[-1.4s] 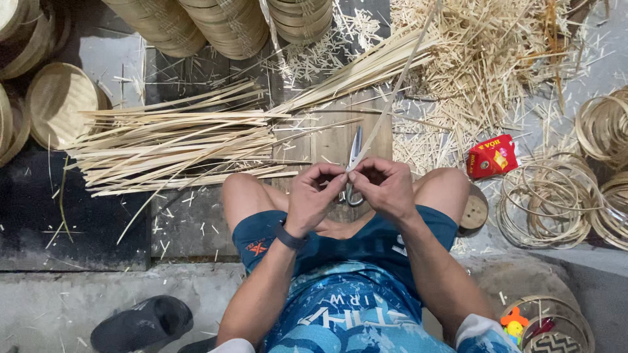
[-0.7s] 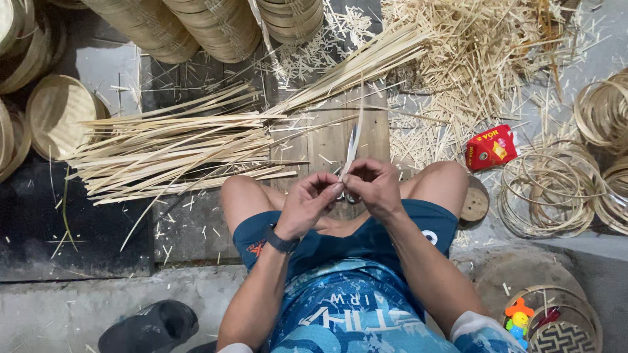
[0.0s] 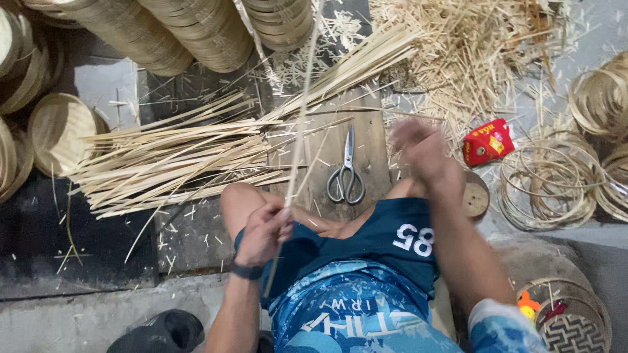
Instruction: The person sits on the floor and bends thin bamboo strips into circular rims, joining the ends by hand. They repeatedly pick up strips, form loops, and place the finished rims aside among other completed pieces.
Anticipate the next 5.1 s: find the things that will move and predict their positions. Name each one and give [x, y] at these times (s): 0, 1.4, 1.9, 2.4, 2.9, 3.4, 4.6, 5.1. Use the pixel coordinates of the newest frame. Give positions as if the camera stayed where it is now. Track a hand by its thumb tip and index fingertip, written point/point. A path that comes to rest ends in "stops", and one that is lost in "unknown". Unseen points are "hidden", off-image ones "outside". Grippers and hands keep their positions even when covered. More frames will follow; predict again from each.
thin bamboo tying strip: [297, 157] [398, 125] [284, 196] [322, 174] [324, 195] [387, 168] [375, 140] [365, 163]
left hand: [285, 213]/[288, 210] [321, 206]/[316, 202] [272, 218]/[274, 218] [321, 209]/[321, 210] [320, 223]/[321, 221] [312, 285]/[311, 283] [190, 180]/[199, 183] [196, 165]/[203, 169]
right hand: [400, 133]/[390, 126] [346, 164]/[344, 160] [416, 130]/[407, 134] [319, 195]/[313, 193] [324, 192]/[321, 200] [425, 113]/[418, 122] [341, 192]/[326, 183] [338, 196]/[339, 199]

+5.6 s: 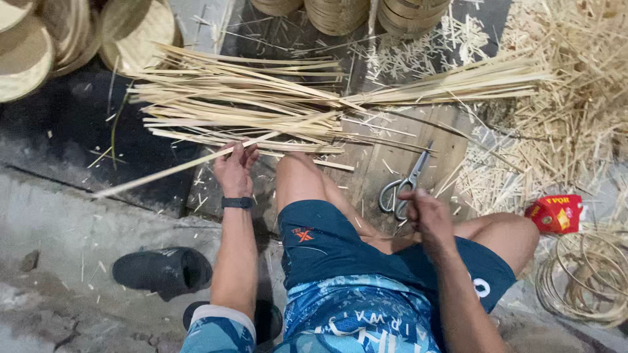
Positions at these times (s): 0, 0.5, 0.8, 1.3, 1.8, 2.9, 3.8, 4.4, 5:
thin bamboo tying strip: [432, 199] hidden hidden hidden hidden hidden [485, 255] [447, 214] [445, 203]
flat bamboo rim strip: [191, 164] [255, 195] [350, 229] [368, 296] [381, 290] [351, 282] [437, 141] [470, 147] [476, 176]
left hand: [239, 143]/[235, 141] [257, 187]/[263, 180] [179, 179]/[201, 162] [323, 206]/[311, 216] [336, 197]/[339, 211] [373, 245]/[362, 250] [340, 118]/[352, 129] [400, 165]/[408, 170] [412, 188]/[418, 187]
right hand: [420, 191]/[401, 200] [418, 197]/[414, 199] [478, 211]/[486, 195] [433, 230]/[437, 245] [432, 217]/[432, 213] [384, 267]/[388, 259] [469, 235]/[462, 230] [451, 222]/[453, 213] [445, 208]/[447, 204]

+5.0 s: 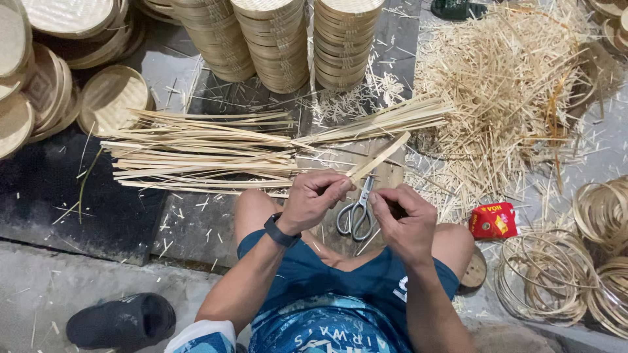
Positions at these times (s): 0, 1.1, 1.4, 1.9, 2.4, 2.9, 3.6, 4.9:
thin bamboo tying strip: [373, 194] [380, 197] [353, 185] [296, 239] [401, 249] [354, 210] [332, 213] [379, 211]
flat bamboo rim strip: [378, 159] [383, 210] [385, 210] [349, 184] [371, 210] [351, 187] [346, 182] [334, 247]
left hand: [345, 184]/[352, 186] [359, 220]/[362, 224] [352, 221]/[359, 220] [329, 198]/[334, 200] [343, 224]/[348, 223] [326, 206]/[332, 208] [330, 198]/[336, 195] [336, 210]/[337, 209]
right hand: [373, 197]/[374, 194] [387, 189]/[387, 190] [354, 180]/[347, 185] [337, 240]/[335, 239] [346, 197]/[339, 200] [359, 222]/[352, 213] [341, 229]/[337, 223] [347, 213]/[349, 206]

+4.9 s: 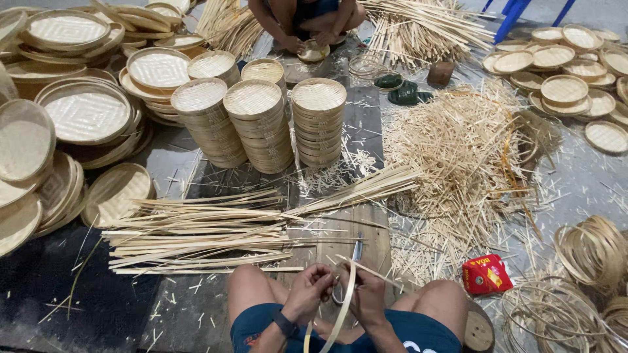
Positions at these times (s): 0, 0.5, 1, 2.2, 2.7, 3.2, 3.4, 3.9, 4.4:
thin bamboo tying strip: [371, 272] [341, 325] [349, 300] [376, 296] [392, 293] [416, 289] [397, 309] stops
flat bamboo rim strip: [332, 314] [333, 303] [339, 300] [374, 319] [331, 244] [313, 256] [324, 282] [310, 313] [351, 328]
left hand: [331, 275]/[332, 274] [307, 268]/[325, 280] [325, 285]/[328, 293] [336, 309]/[340, 302] [335, 297]/[341, 293] [308, 279]/[300, 271] [314, 273]/[315, 270] [317, 272]/[327, 298] [334, 273]/[332, 302]
right hand: [340, 275]/[341, 268] [341, 284]/[342, 278] [343, 296]/[346, 291] [331, 346]/[342, 350] [341, 313]/[348, 318] [440, 249]/[436, 249] [389, 252]/[385, 249] [333, 305]/[334, 295] [338, 294]/[341, 286]

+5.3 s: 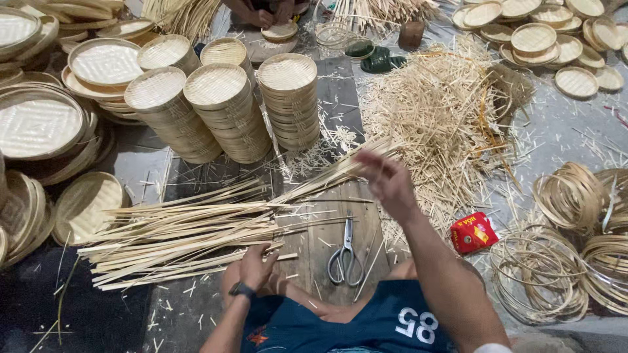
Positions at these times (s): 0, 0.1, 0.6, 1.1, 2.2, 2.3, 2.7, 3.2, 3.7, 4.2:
thin bamboo tying strip: [391, 287] [392, 287] [363, 270] hidden hidden hidden [534, 227] [528, 221] hidden hidden
flat bamboo rim strip: hidden hidden hidden [209, 218] [373, 247] [370, 242] [379, 251] [365, 253] [346, 313] [339, 330]
left hand: [277, 253]/[268, 243] [280, 251]/[275, 235] [267, 241]/[264, 235] [263, 207]/[263, 201] [249, 273]/[253, 270] [232, 277]/[234, 277] [258, 289]/[258, 276] [232, 268]/[229, 261] [301, 265]/[294, 276] [316, 277]/[321, 284]
right hand: [369, 162]/[361, 157] [345, 202]/[340, 201] [359, 268]/[357, 276] [332, 255]/[329, 261] [494, 225]/[495, 215] [504, 224]/[507, 211] [503, 222]/[498, 207] [506, 222]/[487, 210] [385, 252]/[389, 264] [359, 286]/[352, 271]

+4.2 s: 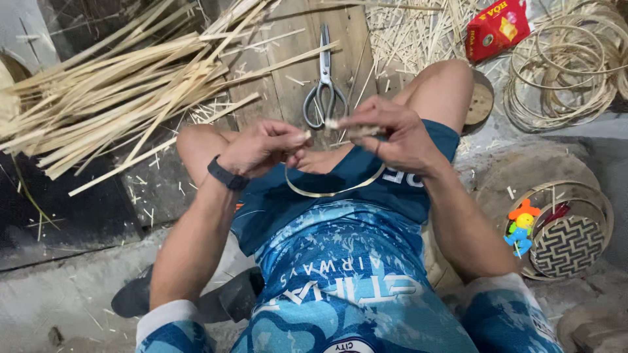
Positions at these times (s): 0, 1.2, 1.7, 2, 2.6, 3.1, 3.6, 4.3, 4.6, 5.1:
thin bamboo tying strip: hidden [349, 173] [358, 127] [350, 132] [326, 128] [303, 80] [312, 120] [345, 91] [279, 44] [315, 113]
flat bamboo rim strip: [334, 193] [330, 190] [337, 96] [325, 85] [361, 120] [330, 100] [361, 118] [380, 131] [294, 92] [349, 98]
left hand: [300, 135]/[308, 141] [339, 162]/[343, 171] [311, 132]/[321, 129] [306, 131]/[314, 123] [330, 149]/[340, 147] [313, 127]/[318, 131] [328, 151]/[340, 151] [341, 160]/[344, 160] [293, 126]/[297, 120] [320, 145]/[325, 148]
right hand: [355, 142]/[345, 126] [365, 162]/[340, 155] [371, 126]/[371, 122] [366, 138]/[370, 136] [327, 117]/[331, 108] [333, 143]/[330, 142] [310, 118]/[308, 120] [312, 111]/[314, 119] [309, 133]/[309, 127] [310, 134]/[308, 136]

